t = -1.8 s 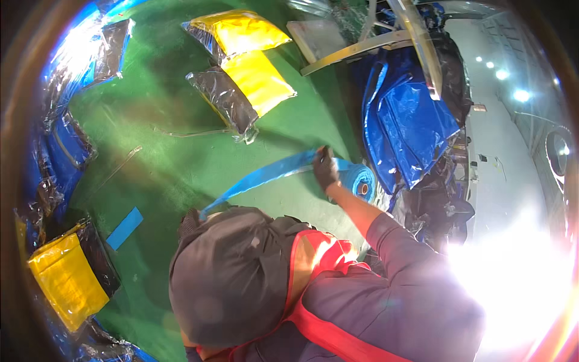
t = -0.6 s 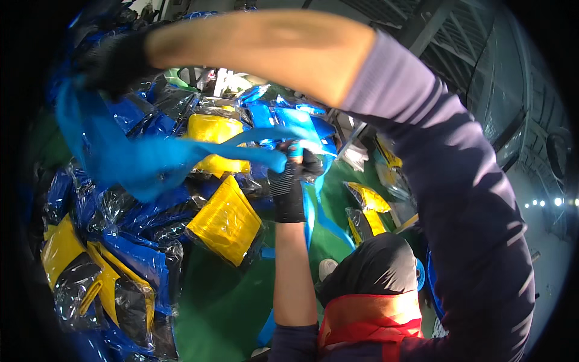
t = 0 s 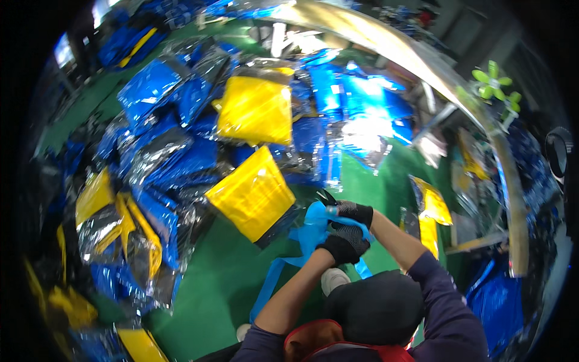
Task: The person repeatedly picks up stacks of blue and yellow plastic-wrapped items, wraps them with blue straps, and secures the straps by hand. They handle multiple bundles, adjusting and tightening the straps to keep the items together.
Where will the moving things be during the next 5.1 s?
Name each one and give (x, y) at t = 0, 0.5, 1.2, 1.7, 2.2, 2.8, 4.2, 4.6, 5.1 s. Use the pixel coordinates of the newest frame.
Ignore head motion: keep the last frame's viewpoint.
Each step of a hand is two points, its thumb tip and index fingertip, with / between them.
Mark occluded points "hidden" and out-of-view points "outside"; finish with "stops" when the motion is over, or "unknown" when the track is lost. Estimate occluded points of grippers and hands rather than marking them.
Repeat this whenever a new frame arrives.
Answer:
long blue strap: (312, 231) (313, 250) (310, 237) (329, 256) stops
small blue thread snips: (327, 199) hidden hidden hidden hidden (366, 202) stops
yellow and black wrapped pack: (253, 196) (253, 196) (253, 196) (253, 196) (255, 195) (287, 275) (273, 291) (279, 293) (268, 284)
yellow and black wrapped pack: (140, 347) (140, 347) (140, 347) (140, 347) (140, 347) (140, 347) (129, 356) (203, 286) (273, 293)
left hand: (366, 247)/(364, 239) (240, 299)/(238, 294) (252, 294)/(240, 278) (223, 284)/(218, 281) (197, 322)/(191, 321) (212, 354)/(208, 348) outside (227, 353)/(220, 342) (248, 317)/(240, 312)
right hand: (328, 212)/(323, 217) (402, 171)/(400, 172) (369, 219)/(371, 213) (380, 202)/(372, 189) (288, 201)/(278, 183) (311, 267)/(308, 258) (293, 304)/(268, 291) (270, 285)/(251, 277) (299, 292)/(291, 264)

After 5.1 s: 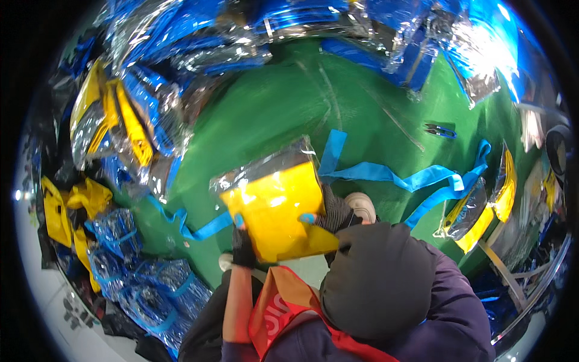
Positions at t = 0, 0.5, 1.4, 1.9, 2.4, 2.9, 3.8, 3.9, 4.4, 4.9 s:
yellow and black wrapped pack: (275, 189) (273, 170) (273, 170) hidden hidden hidden hidden hidden hidden hidden
yellow and black wrapped pack: (274, 204) (279, 212) (285, 194) (285, 194) (285, 194) (285, 194) (285, 194) (285, 194) hidden hidden
yellow and black wrapped pack: outside outside outside outside (413, 125) (402, 134) (400, 96) (342, 103) (270, 210) (275, 184)
yellow and black wrapped pack with label: (505, 184) (505, 184) (505, 184) (505, 184) (503, 181) (403, 141) (417, 91) (334, 86) (275, 219) (278, 203)
left hand: (243, 219)/(238, 207) (257, 227)/(249, 218) (255, 215)/(245, 215) outside (368, 136)/(360, 122) (364, 94)/(371, 99) (330, 39)/(320, 23) (217, 69)/(228, 50) (236, 230)/(248, 207) (246, 234)/(241, 225)
right hand: (304, 218)/(310, 172) (301, 216)/(315, 183) (334, 205)/(338, 177) (477, 186)/(484, 184) (505, 192)/(504, 190) (421, 164)/(423, 149) (446, 112)/(433, 92) (394, 70)/(373, 51) (300, 207)/(313, 179) (307, 213)/(324, 183)

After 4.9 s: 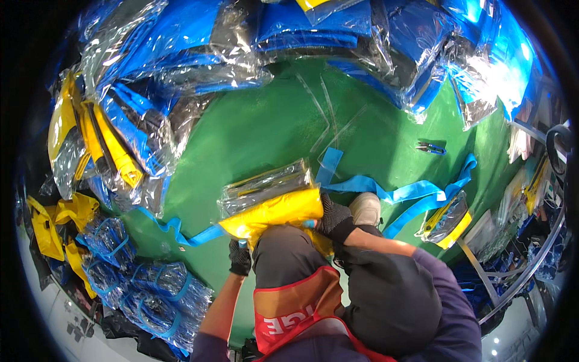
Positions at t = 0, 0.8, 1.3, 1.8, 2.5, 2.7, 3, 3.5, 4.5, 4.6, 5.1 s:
yellow and black wrapped pack with label: (273, 214) (281, 204) (354, 245) (354, 245) (354, 245) (354, 245) (354, 245) (354, 245) (354, 245) (354, 245) hidden
yellow and black wrapped pack: outside outside outside outside (350, 117) (378, 140) (381, 129) (356, 234) (268, 211) (262, 205) hidden
yellow and black wrapped pack: (447, 223) (447, 223) (451, 220) (465, 217) (402, 136) (373, 139) (359, 130) (258, 154) (272, 233) (272, 228) (275, 200)
left hand: (242, 240)/(236, 230) (238, 187)/(237, 189) (234, 6)/(233, 13) (296, 8)/(301, 26) (370, 222)/(376, 213) (350, 164)/(330, 110) (331, 133)/(321, 105) (220, 221)/(193, 194) (248, 267)/(226, 254) (236, 260)/(217, 238) (254, 199)/(248, 191)
right hand: (303, 227)/(317, 193) (283, 190)/(278, 174) (446, 242)/(447, 232) (457, 234)/(461, 234) (430, 173)/(428, 152) (404, 175)/(407, 155) (391, 155)/(392, 131) (328, 195)/(356, 134) (321, 243)/(322, 208) (321, 230)/(335, 180) (296, 188)/(303, 164)

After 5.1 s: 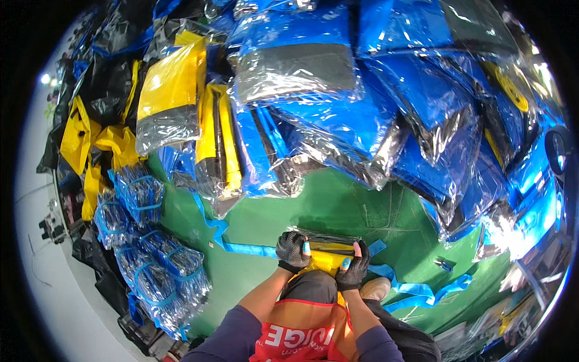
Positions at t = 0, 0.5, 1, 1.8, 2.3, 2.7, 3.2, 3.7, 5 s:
yellow and black wrapped pack: (170, 97) (176, 97) (146, 228) (256, 217) (271, 200) (290, 264) (305, 291) (332, 273) (319, 273)
bunch of yellow and black wrapped packs: (217, 140) (217, 140) (217, 140) (256, 172) (281, 182) (299, 246) (309, 273) (335, 262) (324, 263)
left hand: (308, 247)/(306, 239) (142, 124)/(129, 128) (139, 221)/(142, 208) (216, 225)/(238, 214) (231, 207)/(251, 196) (226, 265)/(247, 253) (274, 294)/(269, 282) (330, 295)/(321, 265) (470, 73)/(465, 54)
right hand: (346, 258)/(357, 242) (273, 201)/(267, 178) (173, 208)/(131, 193) (267, 239)/(315, 180) (311, 193)/(321, 164) (341, 274)/(353, 238) (332, 303)/(351, 286) (327, 295)/(351, 280) (491, 160)/(491, 161)

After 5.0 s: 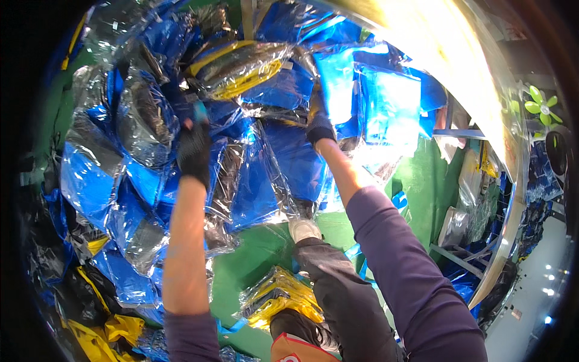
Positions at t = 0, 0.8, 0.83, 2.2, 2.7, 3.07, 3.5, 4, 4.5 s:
yellow and black wrapped pack: (240, 71) (224, 227) (221, 232) (204, 238) (234, 334) (274, 345) (281, 331) (280, 304) (276, 297)
yellow and black wrapped pack: hidden (317, 120) (320, 123) (199, 234) (228, 333) (272, 347) (285, 341) (283, 311) (277, 304)
left hand: (208, 122)/(196, 110) (206, 279)/(197, 268) (202, 282)/(194, 270) (182, 225)/(186, 207) (206, 329)/(207, 313) outside/(261, 350) (271, 355)/(244, 351) (281, 313)/(257, 303) (278, 308)/(258, 298)
right hand: (311, 119)/(316, 117) (344, 126)/(337, 135) (345, 130)/(340, 139) (225, 200)/(234, 188) (244, 312)/(233, 287) (295, 345)/(296, 316) (304, 331)/(306, 304) (296, 318)/(310, 291) (293, 313)/(307, 291)

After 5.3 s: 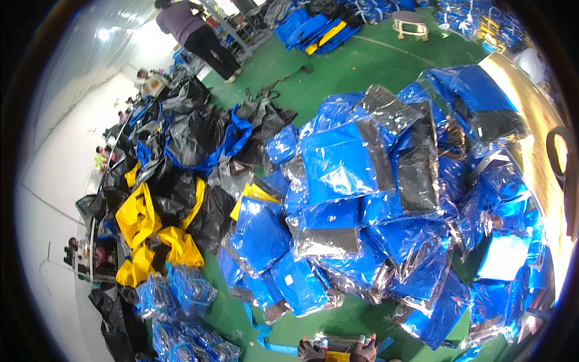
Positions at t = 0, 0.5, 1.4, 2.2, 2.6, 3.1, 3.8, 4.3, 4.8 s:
long blue strap: (276, 348) (276, 348) (276, 348) (301, 354) outside (352, 346) outside outside outside
yellow and black wrapped pack: (337, 350) (340, 348) (353, 356) (336, 360) stops
left hand: (329, 346)/(320, 340) (317, 340)/(309, 341) (367, 341)/(365, 335) (276, 346)/(281, 347) outside (323, 356)/(316, 348) outside outside outside/(325, 361)
right hand: (362, 339)/(373, 336) (365, 336)/(369, 335) outside outside/(412, 356) outside outside outside outside outside

